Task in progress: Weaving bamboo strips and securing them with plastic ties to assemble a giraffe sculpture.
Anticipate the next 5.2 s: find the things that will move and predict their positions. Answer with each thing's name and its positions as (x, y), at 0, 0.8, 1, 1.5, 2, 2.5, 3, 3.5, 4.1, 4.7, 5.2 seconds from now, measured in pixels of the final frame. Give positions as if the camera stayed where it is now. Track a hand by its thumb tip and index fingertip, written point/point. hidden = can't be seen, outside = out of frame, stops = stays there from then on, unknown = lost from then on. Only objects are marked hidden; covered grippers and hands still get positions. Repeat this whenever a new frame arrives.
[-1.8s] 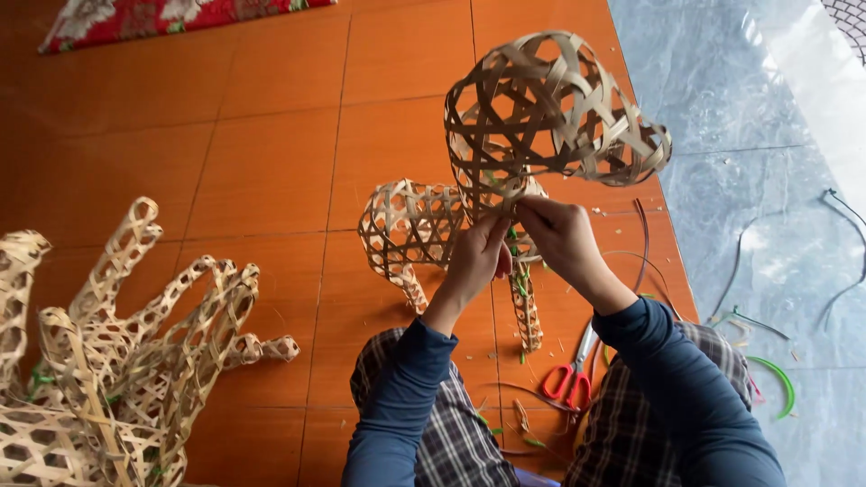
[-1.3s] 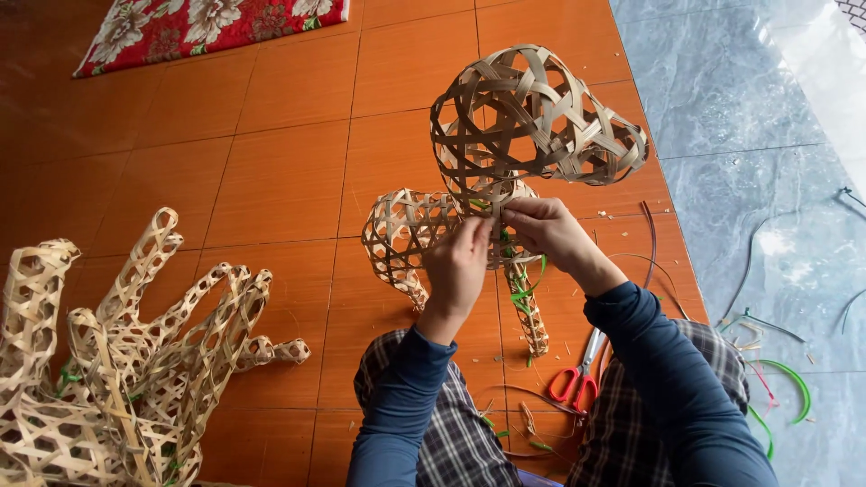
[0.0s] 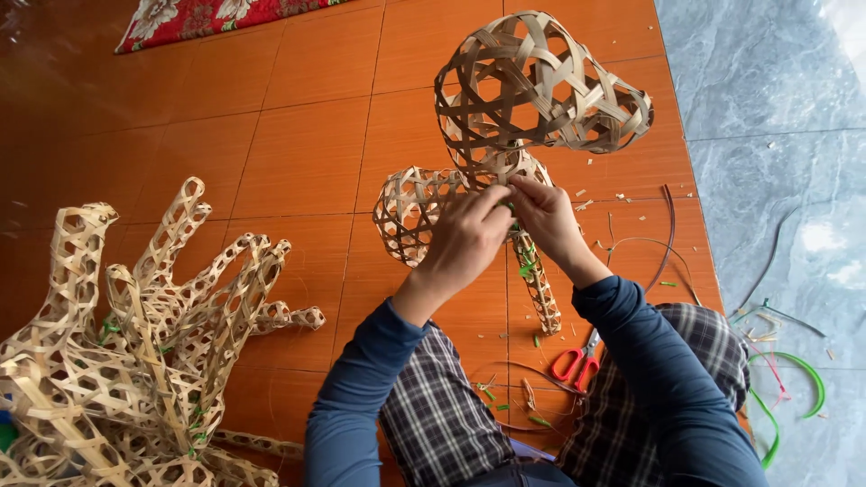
woven bamboo giraffe sculpture: (483, 157) (493, 160) (491, 154) (485, 154) (486, 162) (495, 155) (497, 158) (505, 158) (500, 148) (495, 151) (494, 158)
green plastic tie: (514, 216) (492, 228) (489, 232) (481, 240) (504, 253) (489, 259) (499, 263) (511, 251) (540, 217) (567, 171) (516, 193)
left hand: (502, 209)/(503, 210) (511, 213)/(512, 208) (507, 212)/(508, 210) (506, 214)/(504, 214) (523, 216)/(518, 224) (508, 211)/(508, 212) (515, 216)/(519, 220) (521, 214)/(526, 213) (512, 203)/(519, 193) (512, 207)/(519, 198) (509, 206)/(511, 191)
right hand: (507, 186)/(497, 183) (522, 201)/(507, 191) (526, 197)/(515, 193) (517, 207)/(509, 208) (512, 201)/(503, 196) (521, 203)/(525, 202) (544, 186)/(545, 191) (539, 206)/(545, 208) (521, 211)/(523, 217) (520, 198)/(511, 193) (514, 203)/(512, 198)

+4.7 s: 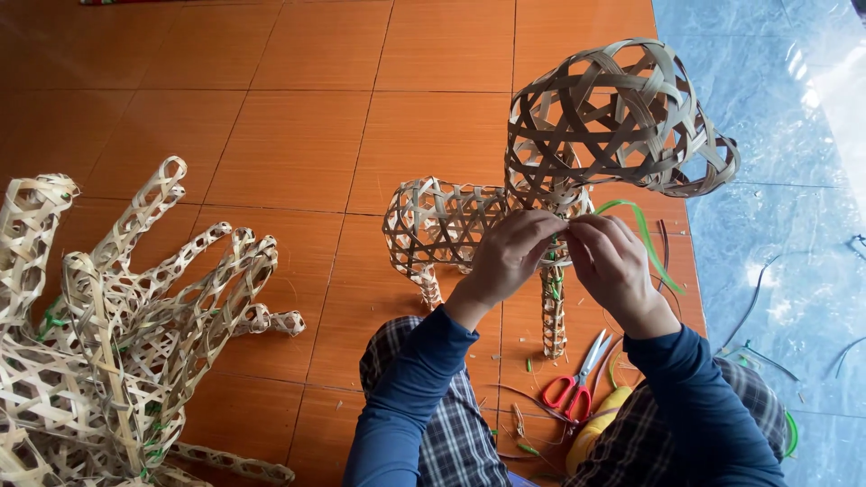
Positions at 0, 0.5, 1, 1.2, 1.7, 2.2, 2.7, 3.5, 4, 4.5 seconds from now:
woven bamboo giraffe sculpture: (547, 174) (545, 182) (551, 178) (549, 175) (555, 170) (555, 167) (571, 172) stops
red-handled scissors: (578, 381) (578, 381) (578, 381) (578, 381) (578, 381) (585, 371) (594, 381) (607, 278) (608, 307) (627, 380)
green plastic tie: (622, 206) (565, 221) (561, 227) (561, 219) (566, 220) (565, 213) (569, 216) (563, 217) (571, 212) (571, 212)
left hand: (553, 233)/(564, 226) (552, 233)/(561, 219) (552, 234)/(556, 222) (548, 232)/(555, 224) (556, 225)/(551, 227) (561, 225)/(558, 223) (562, 231)/(564, 229) (552, 236)/(552, 241) (543, 235)/(545, 241) (549, 310)/(547, 315)
right hand: (569, 228)/(563, 221) (562, 231)/(560, 226) (558, 232)/(555, 230) (572, 225)/(568, 220) (565, 258)/(560, 264) (542, 374)/(551, 376) (579, 381)/(601, 382) (612, 301)/(599, 308) (579, 318)/(589, 296) (574, 325)/(574, 326)

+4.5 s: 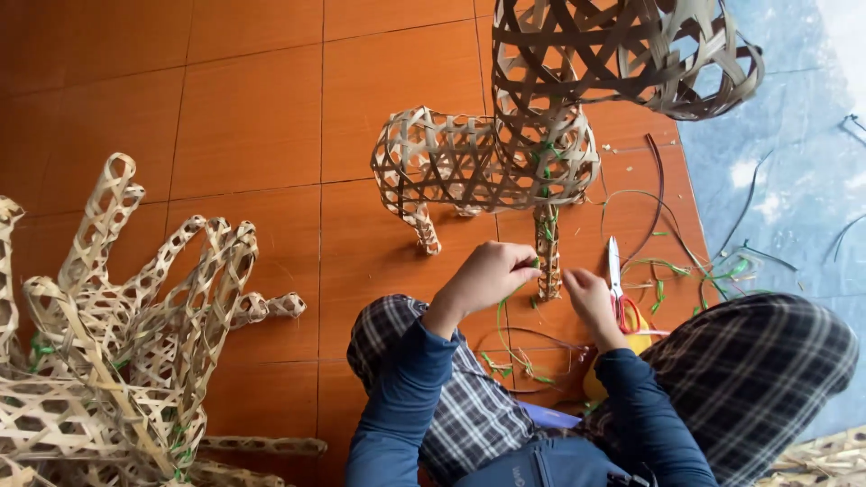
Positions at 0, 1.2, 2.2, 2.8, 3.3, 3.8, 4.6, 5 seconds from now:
woven bamboo giraffe sculpture: (532, 111) (521, 107) (529, 122) (520, 118) (528, 122) (538, 128) stops
green plastic tie: (539, 266) (534, 167) (537, 173) (534, 172) (542, 182) (550, 188) (550, 217) (538, 245)
left hand: (534, 267)/(533, 273) (537, 187)/(511, 158) (525, 186)/(529, 178) (515, 176)/(515, 176) (515, 198)/(516, 209) (550, 201)/(548, 197) (550, 205)/(549, 214) (543, 204)/(548, 211)
right hand: (564, 273)/(565, 273) (554, 180)/(547, 172) (554, 184)/(560, 203) (555, 198)/(546, 173) (560, 194)/(569, 187) (548, 212)/(555, 211) (552, 217)/(554, 208) (564, 202)/(560, 197)

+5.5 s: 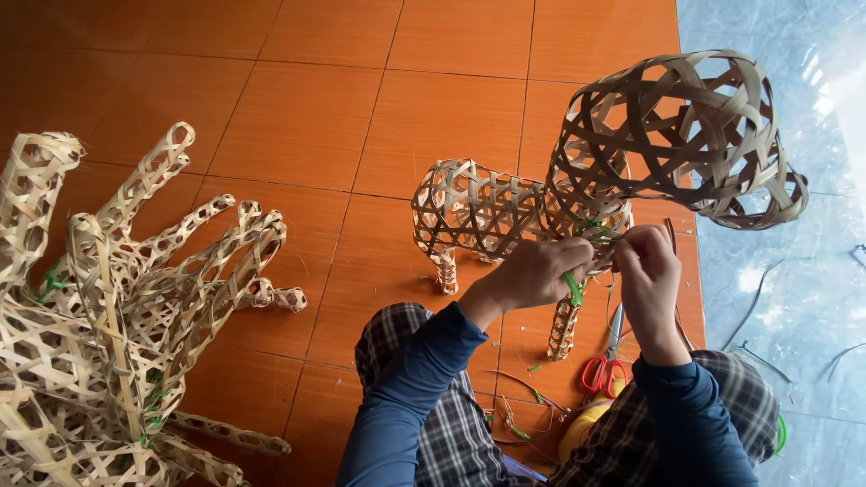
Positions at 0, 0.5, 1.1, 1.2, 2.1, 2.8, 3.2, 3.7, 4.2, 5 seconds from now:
red-handled scissors: (608, 360) (608, 360) (608, 360) (608, 360) (608, 360) (608, 360) (608, 360) (608, 360) (604, 358) (652, 331)
green plastic tie: (572, 284) (605, 257) (599, 258) (595, 259) (605, 243) (586, 242) (589, 249) (588, 245) (579, 250) (588, 246)
left hand: (583, 265)/(584, 271) (590, 251)/(587, 235) (587, 254)/(591, 249) (582, 256)/(588, 250) (578, 252)/(586, 233) (573, 248)/(573, 237) (570, 251)/(569, 252) (582, 251)/(576, 249) (566, 256)/(562, 260) (577, 254)/(572, 255)
right hand: (622, 245)/(622, 254) (595, 251)/(595, 249) (590, 267)/(591, 273) (585, 265)/(583, 266) (581, 256)/(580, 248) (590, 250)/(580, 246) (621, 235)/(620, 238) (532, 329)/(540, 337) (589, 380)/(596, 376) (632, 334)/(624, 329)

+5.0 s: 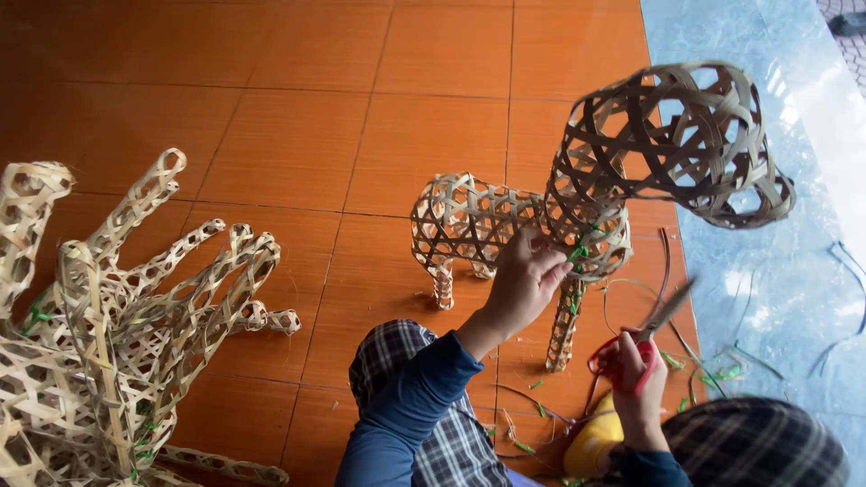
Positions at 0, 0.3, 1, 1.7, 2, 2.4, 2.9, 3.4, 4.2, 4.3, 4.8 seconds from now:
woven bamboo giraffe sculpture: (585, 193) (587, 189) (590, 201) (586, 195) (586, 199) (581, 194) (574, 189) (564, 190) (560, 212) (559, 223) (544, 208)
red-handled scissors: (644, 335) (625, 372) (609, 295) (611, 319) (638, 333) (611, 347) (600, 342) stops
left hand: (566, 264)/(561, 264) (570, 262)/(561, 261) (571, 266)/(565, 273) (559, 268)/(553, 272) (554, 269)/(546, 273) (524, 335)/(529, 296) (560, 301)/(550, 289) (522, 268)/(494, 215) (498, 271)/(484, 217) (481, 280)/(473, 234) (514, 279)/(511, 250)
right hand: (625, 339)/(617, 334) (617, 391)/(592, 372) (612, 314)/(594, 326) (618, 330)/(587, 331) (614, 335)/(620, 324) (587, 329)/(602, 335) (579, 270)/(584, 235) (577, 272)/(574, 258) (556, 281)/(559, 257) (558, 284)/(562, 261) (511, 288)/(532, 266)

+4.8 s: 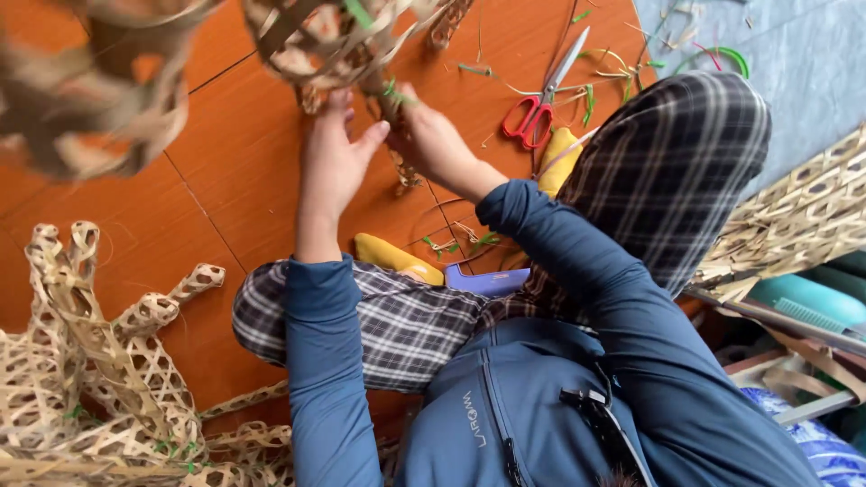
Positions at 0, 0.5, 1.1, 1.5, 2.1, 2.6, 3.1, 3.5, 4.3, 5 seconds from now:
woven bamboo giraffe sculpture: (311, 27) outside stops
green plastic tie: hidden hidden hidden hidden (426, 150) (439, 126) (402, 128) (400, 120) (418, 200) (406, 204)
left hand: (379, 131)/(353, 92) (379, 115)/(348, 92) (369, 140)/(346, 121) (389, 160)/(369, 145) (410, 167)/(412, 169) (413, 160)/(421, 163) (373, 136)/(377, 135) (389, 135)/(391, 134) (370, 135)/(373, 165) (371, 143)/(367, 167)
right hand: (387, 140)/(391, 96) (481, 216)/(482, 216) (490, 223)/(496, 224) (484, 248)/(495, 253) (446, 150)/(442, 137) (413, 124)/(423, 125) (426, 135)/(422, 122) (427, 127)/(428, 129) (382, 150)/(378, 163) (384, 170)/(381, 173)

